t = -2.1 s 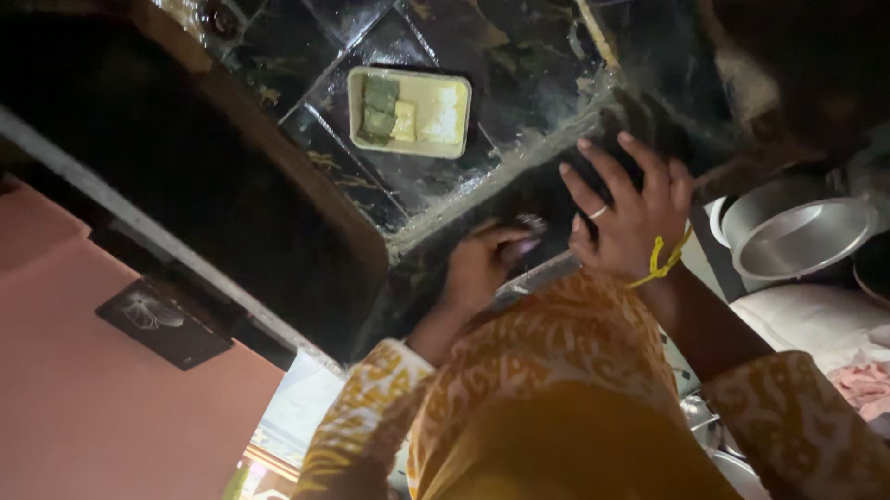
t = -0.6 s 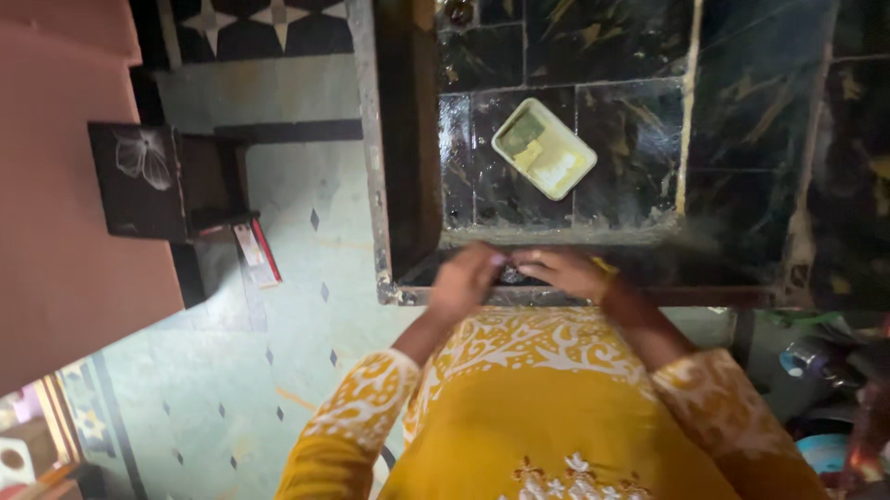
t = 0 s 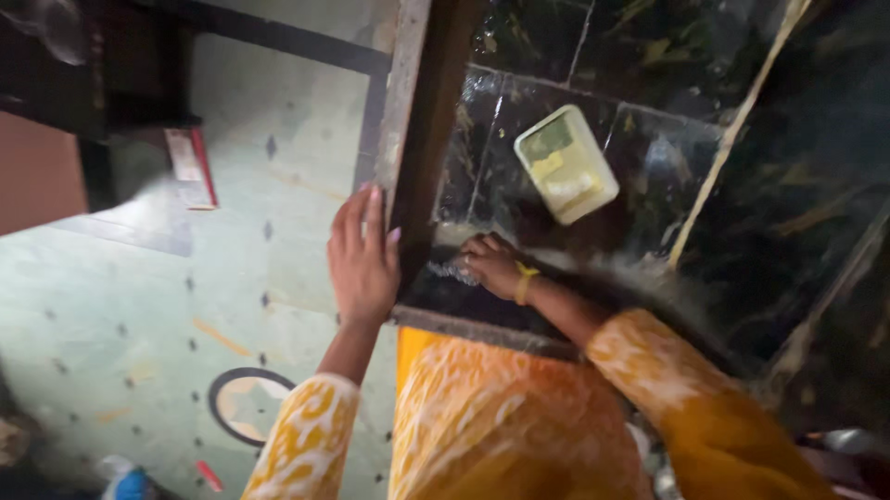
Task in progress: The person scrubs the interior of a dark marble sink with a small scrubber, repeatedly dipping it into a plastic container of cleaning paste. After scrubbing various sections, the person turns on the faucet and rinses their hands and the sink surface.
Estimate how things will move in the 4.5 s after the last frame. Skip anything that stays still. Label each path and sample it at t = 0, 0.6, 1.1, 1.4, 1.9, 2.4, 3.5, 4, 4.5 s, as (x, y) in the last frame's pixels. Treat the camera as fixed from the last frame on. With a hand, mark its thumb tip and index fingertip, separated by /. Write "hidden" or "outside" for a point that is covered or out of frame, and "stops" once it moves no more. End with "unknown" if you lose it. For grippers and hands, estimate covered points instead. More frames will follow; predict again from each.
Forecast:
steel wool scrubber: (456, 268) (447, 235) (470, 235) (439, 273) (440, 257) (495, 264) hidden (503, 253) (587, 152)
right hand: (472, 268)/(460, 262) (442, 238)/(435, 233) (460, 240)/(453, 241) (453, 271)/(448, 267) (458, 253)/(451, 245) (509, 273)/(497, 266) (545, 253)/(536, 244) (508, 257)/(504, 248) (590, 165)/(586, 159)

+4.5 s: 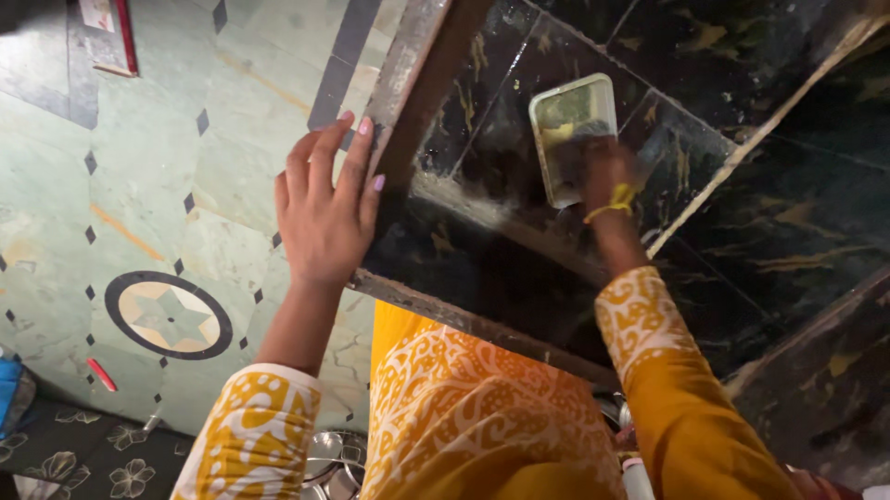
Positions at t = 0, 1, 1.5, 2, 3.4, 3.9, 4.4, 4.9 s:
steel wool scrubber: (590, 136) (564, 157) (565, 159) (399, 251) (423, 240) (420, 244) (416, 245) (416, 207)
left hand: (378, 175)/(366, 121) (374, 170)/(361, 117) (371, 165)/(354, 114) (363, 191)/(327, 154) (384, 205)/(383, 160) (385, 207)/(383, 163) (378, 201)/(377, 157) (374, 200)/(372, 156)
right hand: (588, 152)/(586, 144) (570, 164)/(564, 154) (563, 173)/(564, 152) (416, 270)/(405, 245) (452, 248)/(436, 237) (440, 253)/(422, 242) (435, 243)/(419, 229) (423, 219)/(415, 211)

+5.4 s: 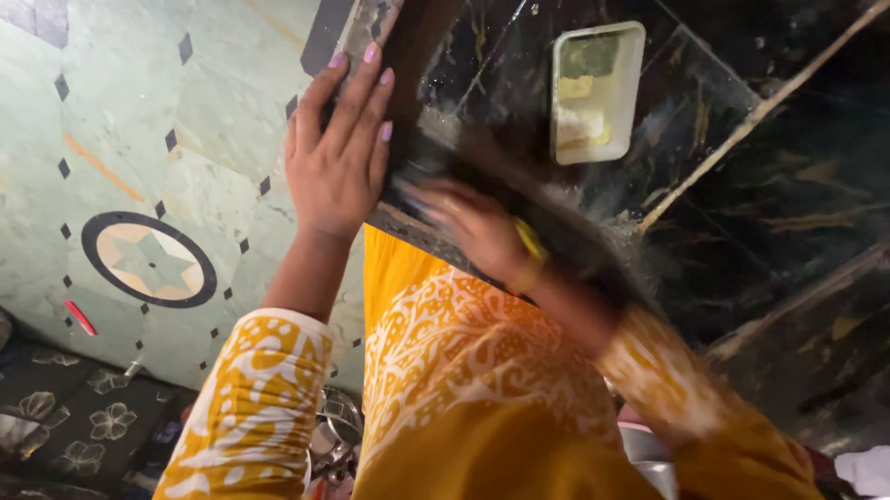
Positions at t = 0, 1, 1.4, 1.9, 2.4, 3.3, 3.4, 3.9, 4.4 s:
left hand: (385, 122)/(385, 75) (461, 211)/(472, 164) (463, 210)/(474, 166) (465, 214)/(475, 167) (472, 223)/(471, 172) (467, 224)/(467, 167) (467, 224)/(467, 167) (463, 199)/(450, 147) (429, 165)/(408, 156)
right hand: (454, 225)/(439, 208) (441, 216)/(428, 198) (508, 194)/(500, 178) (583, 229)/(573, 221) (576, 238)/(562, 236) (637, 335)/(627, 303) (624, 322)/(612, 295) (638, 315)/(626, 299) (639, 335)/(620, 316)

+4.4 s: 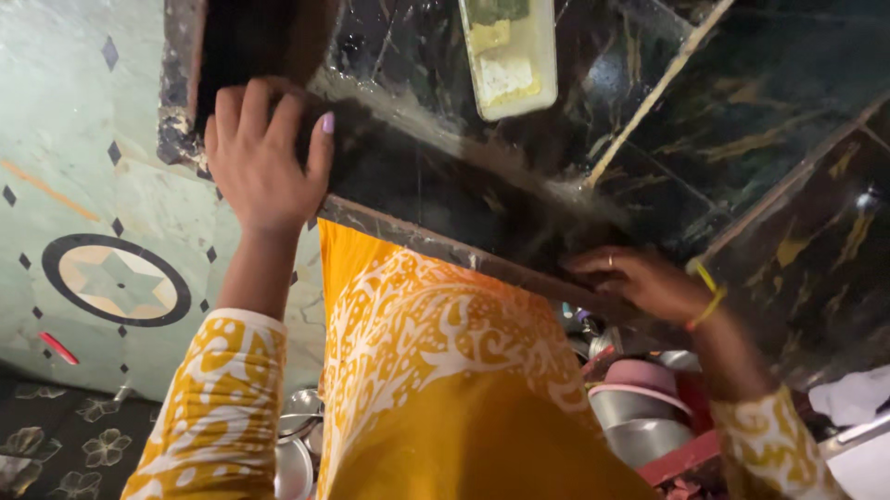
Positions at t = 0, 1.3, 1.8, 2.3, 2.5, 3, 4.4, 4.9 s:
steel wool scrubber: hidden (493, 180) (488, 199) (450, 187) (432, 175) (406, 172) (349, 90) (333, 85)
left hand: (328, 123)/(306, 116) (320, 108)/(304, 111) (314, 107)/(299, 108) (320, 112)/(299, 104) (319, 114)/(298, 105) (309, 109)/(294, 74) (302, 130)/(268, 62) (316, 136)/(272, 67)
right hand: (596, 278)/(576, 263) (509, 208)/(498, 198) (517, 232)/(504, 231) (476, 225)/(467, 219) (442, 190)/(435, 184) (437, 200)/(434, 199) (338, 103)/(327, 97) (319, 94)/(315, 94)

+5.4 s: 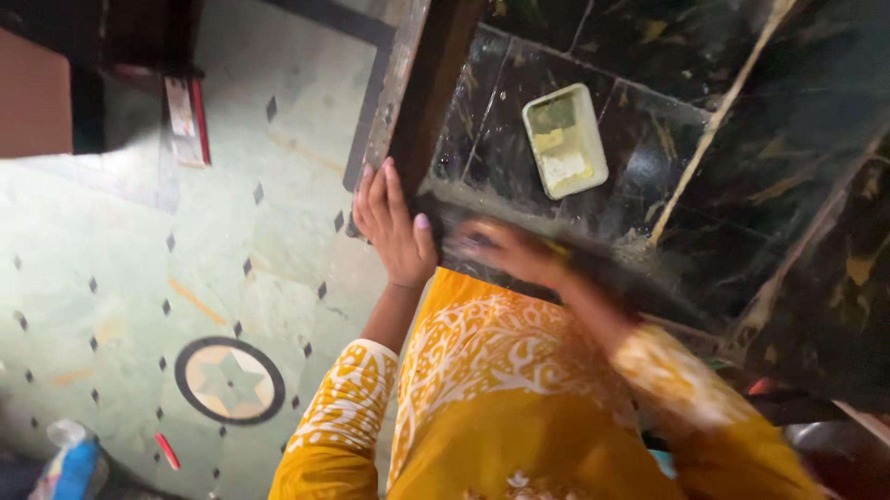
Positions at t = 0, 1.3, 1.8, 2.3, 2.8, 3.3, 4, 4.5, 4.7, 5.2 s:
steel wool scrubber: (466, 243) (410, 195) (547, 251) (635, 257) (558, 142) (599, 139) hidden hidden hidden hidden
plastic container of cleaning paste: (565, 142) (565, 142) (565, 142) (565, 142) (550, 138) (589, 144) (849, 30) stops
left hand: (422, 215)/(386, 169) (389, 211)/(366, 166) (502, 248)/(516, 201) (504, 223)/(518, 172) (517, 200)/(524, 170) (533, 192)/(545, 167) outside outside outside outside
right hand: (471, 255)/(460, 243) (446, 238)/(434, 228) (562, 276)/(557, 266) (623, 267)/(627, 262) (578, 170)/(580, 158) (620, 167)/(628, 151) outside unknown

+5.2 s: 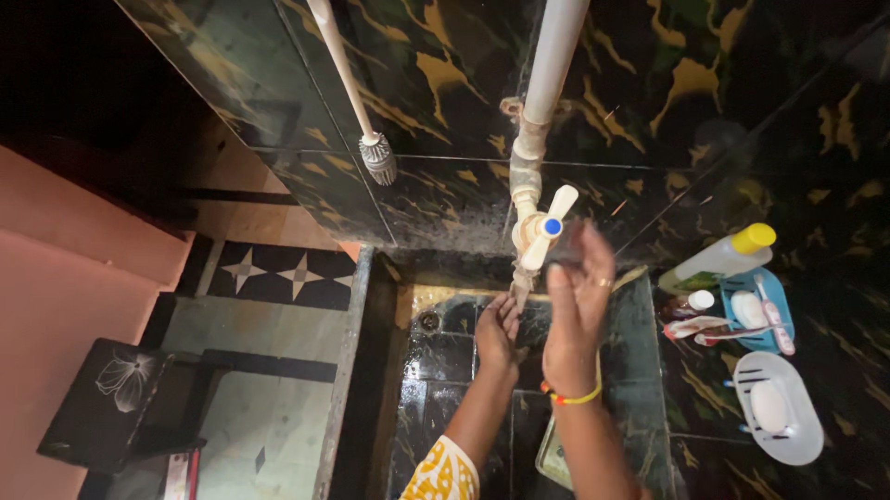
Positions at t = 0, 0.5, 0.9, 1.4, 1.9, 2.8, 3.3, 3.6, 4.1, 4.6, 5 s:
white faucet handle with blue cap: (551, 228) (543, 239) (599, 289) stops
left hand: (493, 305)/(509, 293) (506, 285)/(525, 278) (494, 287)/(515, 288) (506, 293)/(504, 284) (491, 303)/(510, 289) (465, 304)/(484, 300) (516, 325)/(519, 312) (464, 311)/(483, 317) (470, 316)/(490, 320) (471, 318)/(494, 323) (478, 343)/(496, 351)
right hand: (561, 279)/(581, 241) (521, 261)/(547, 162) (542, 288)/(535, 285) (504, 285)/(489, 280) (521, 280)/(510, 267) (530, 313)/(517, 294) (516, 323)/(505, 317) (530, 317)/(521, 319) (544, 326)/(523, 315) (543, 328)/(526, 320) (547, 355)/(539, 349)

